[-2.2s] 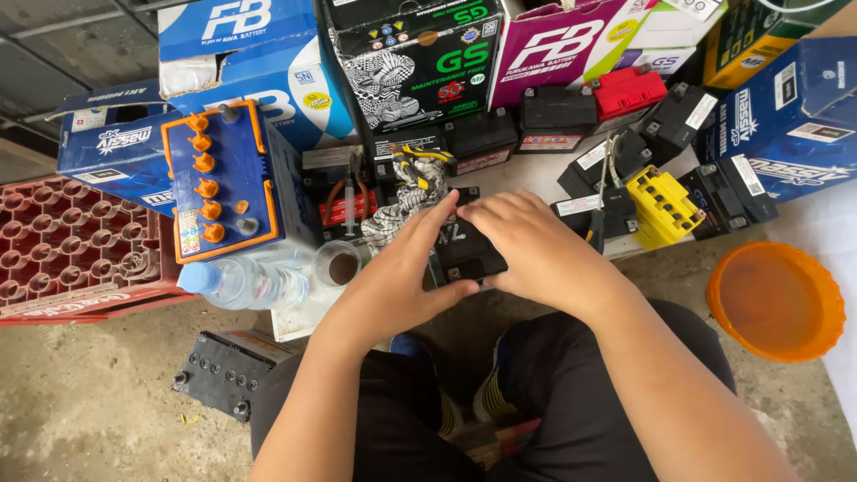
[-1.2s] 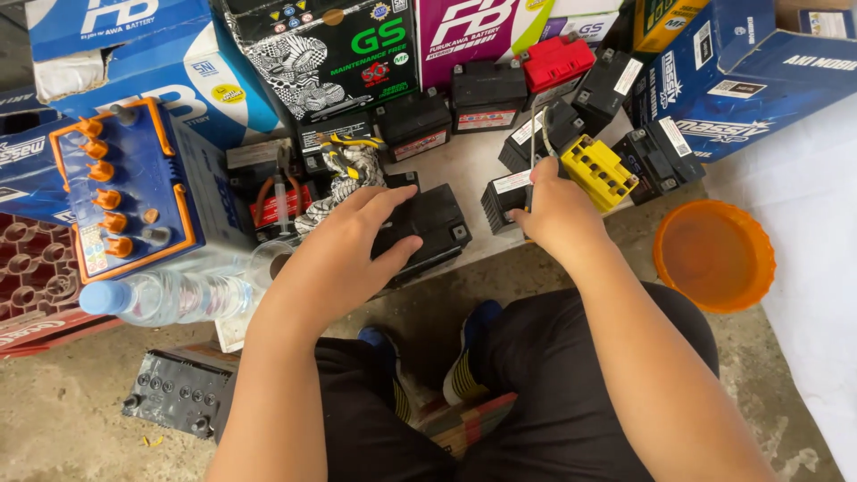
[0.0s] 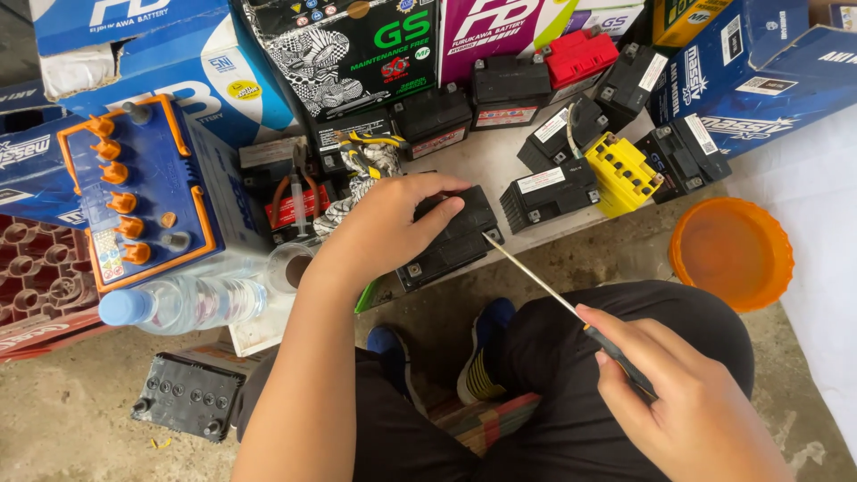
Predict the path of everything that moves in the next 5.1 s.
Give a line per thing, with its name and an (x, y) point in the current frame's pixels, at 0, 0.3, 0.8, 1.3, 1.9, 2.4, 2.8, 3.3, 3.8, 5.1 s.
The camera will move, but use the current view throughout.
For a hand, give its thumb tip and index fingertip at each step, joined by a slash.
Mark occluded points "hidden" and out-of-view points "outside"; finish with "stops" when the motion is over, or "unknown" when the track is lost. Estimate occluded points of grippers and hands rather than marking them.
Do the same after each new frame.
screwdriver with black and orange handle: (576, 315) (578, 302) (573, 298) (544, 305) (538, 306) (536, 307) (557, 301) (545, 305) (544, 306) (531, 307)
left hand: (452, 209)/(463, 191) (452, 208)/(466, 188) (452, 209)/(472, 186) (452, 208)/(472, 186) (454, 210)/(479, 184) stops
right hand: (608, 373)/(581, 310) (609, 363)/(586, 307) (605, 341)/(583, 303) (560, 357)/(549, 313) (546, 357)/(543, 312) (539, 351)/(539, 312) (566, 351)/(556, 306) (547, 349)/(548, 310) (545, 350)/(546, 311) (523, 349)/(530, 309)

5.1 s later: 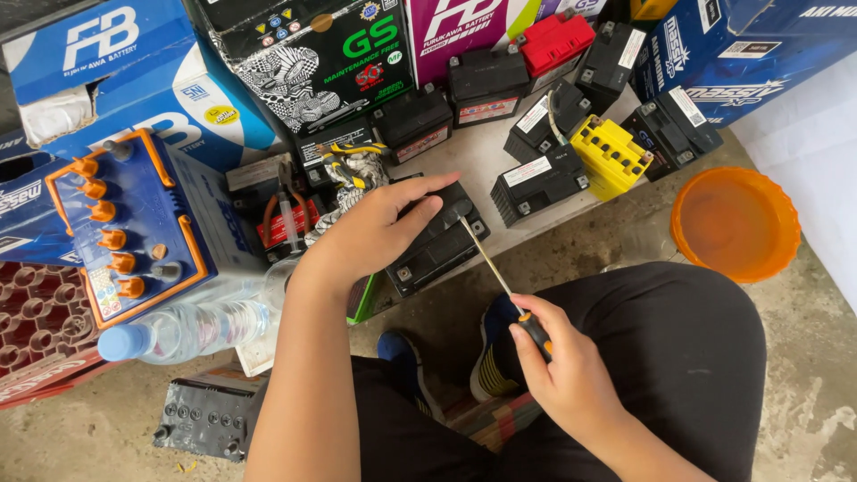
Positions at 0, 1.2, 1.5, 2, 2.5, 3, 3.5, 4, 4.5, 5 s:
right hand: (514, 340)/(517, 300) (541, 334)/(520, 298) (526, 339)/(519, 300) (521, 341)/(515, 301) (526, 331)/(521, 296) (525, 342)/(520, 307) (512, 341)/(507, 307) (524, 339)/(508, 300) (505, 334)/(500, 302) (512, 332)/(508, 299)

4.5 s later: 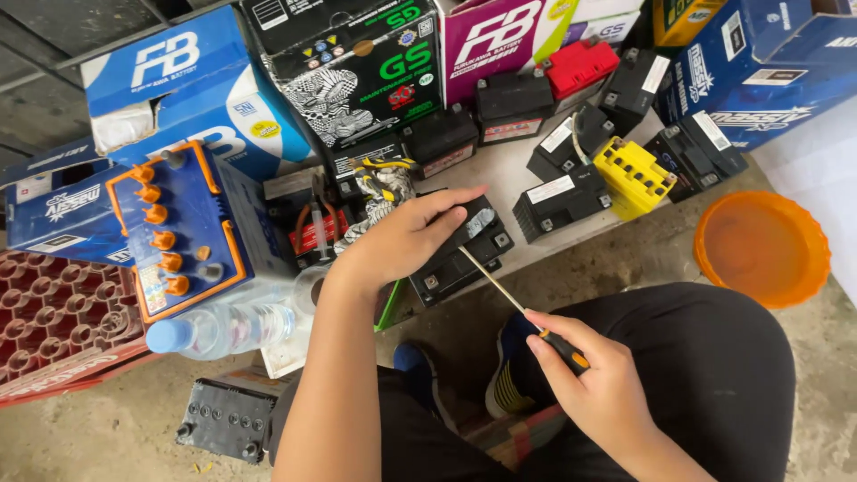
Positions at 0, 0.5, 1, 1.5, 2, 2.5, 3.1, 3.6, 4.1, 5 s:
screwdriver with black and orange handle: (528, 316) (532, 313) (530, 316) (526, 316) (518, 321) (515, 321) (511, 330) (502, 328) (506, 325) (495, 328)
right hand: (534, 350)/(529, 318) (542, 348)/(538, 315) (534, 350)/(533, 320) (544, 353)/(526, 323) (527, 354)/(522, 324) (521, 353)/(518, 323) (530, 369)/(513, 337) (510, 361)/(505, 332) (529, 362)/(509, 331) (501, 363)/(502, 334)

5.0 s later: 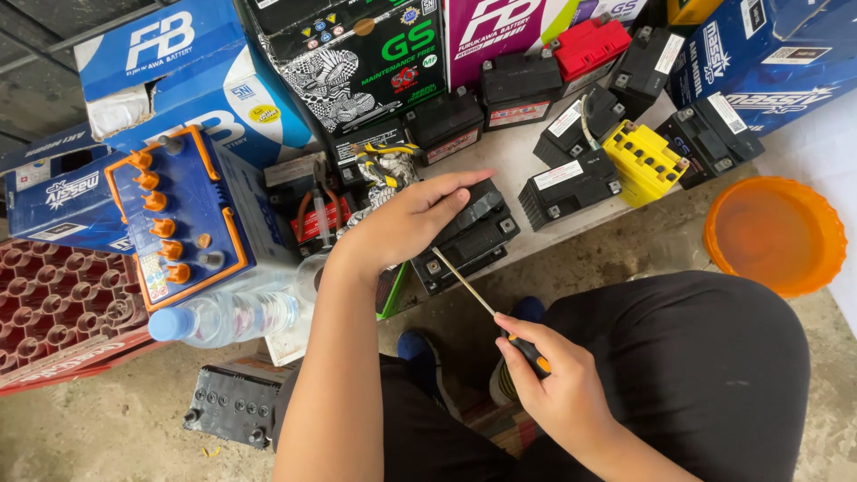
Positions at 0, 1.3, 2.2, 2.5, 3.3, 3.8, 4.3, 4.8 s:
screwdriver with black and orange handle: (495, 316) (494, 316) (502, 314) (522, 311) (514, 194) (564, 211) (534, 204) (550, 161)
black battery with white handwritten letters: (461, 233) (461, 233) (458, 236) (456, 236) (443, 236) stops
black battery cap strip: (462, 222) (462, 222) (446, 221) (429, 227) (412, 228) (428, 221) stops
left hand: (462, 197)/(488, 177) (460, 198)/(487, 176) (439, 249)/(442, 218) (435, 249)/(430, 214) (426, 254)/(430, 223) (413, 237)/(430, 198) (391, 222)/(408, 196) (392, 224)/(410, 198)
right hand: (501, 351)/(502, 322) (500, 352)/(499, 322) (510, 349)/(503, 316) (532, 348)/(522, 313) (523, 218)/(519, 183) (576, 233)/(576, 194) (534, 227)/(530, 186) (542, 166)/(545, 130)

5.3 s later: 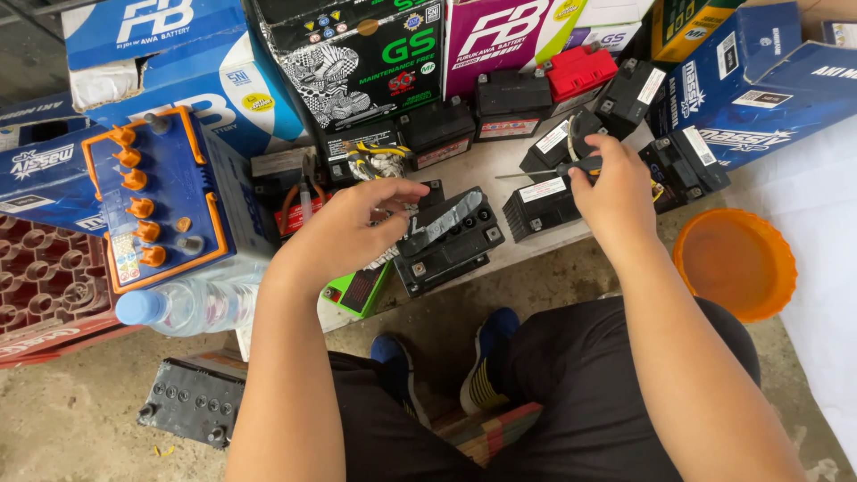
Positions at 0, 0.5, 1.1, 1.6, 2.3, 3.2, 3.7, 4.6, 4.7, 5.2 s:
black battery with white handwritten letters: (447, 238) (447, 238) (432, 232) (432, 233) (425, 237) (431, 238) (432, 236) (454, 223) stops
black battery cap strip: (443, 224) (443, 224) hidden hidden hidden hidden hidden (484, 150) (523, 146) (548, 181)
left hand: (399, 220)/(422, 195) (396, 219)/(420, 195) (390, 267)/(402, 195) (426, 279)/(416, 202) (430, 281)/(419, 209) (430, 281)/(413, 202) (427, 281)/(413, 202) (425, 277)/(417, 198) (427, 279)/(419, 198) (430, 282)/(419, 196)
right hand: (577, 173)/(590, 144) (560, 160)/(585, 127) (419, 249)/(418, 208) (424, 240)/(428, 225) (431, 222)/(450, 228) (426, 240)/(423, 214) (426, 239)/(439, 216) (476, 173)/(469, 141) (513, 160)/(515, 131) (545, 191)/(546, 178)

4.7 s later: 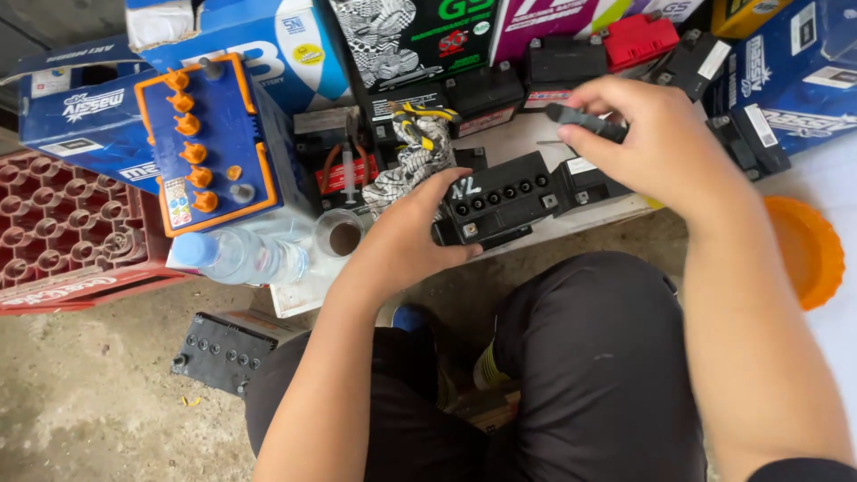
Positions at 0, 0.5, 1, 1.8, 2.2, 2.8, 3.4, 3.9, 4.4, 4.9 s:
black battery with white handwritten letters: (501, 201) (498, 205) (497, 205) (565, 235) (805, 337) outside outside outside outside outside
black battery cap strip: (588, 123) (597, 166) (591, 198) stops
left hand: (466, 258)/(464, 172) (469, 262)/(465, 170) (488, 265)/(467, 166) (547, 295)/(547, 191) (749, 388)/(811, 290) outside (845, 324)/(850, 275) (804, 308)/(829, 279) (795, 309)/(817, 280) (800, 312)/(808, 290)
right hand: (573, 138)/(578, 106) (591, 176)/(594, 162) (598, 194)/(579, 127) (569, 283)/(608, 169) (750, 373)/(794, 247) outside outside (826, 312)/outside (829, 314)/outside outside

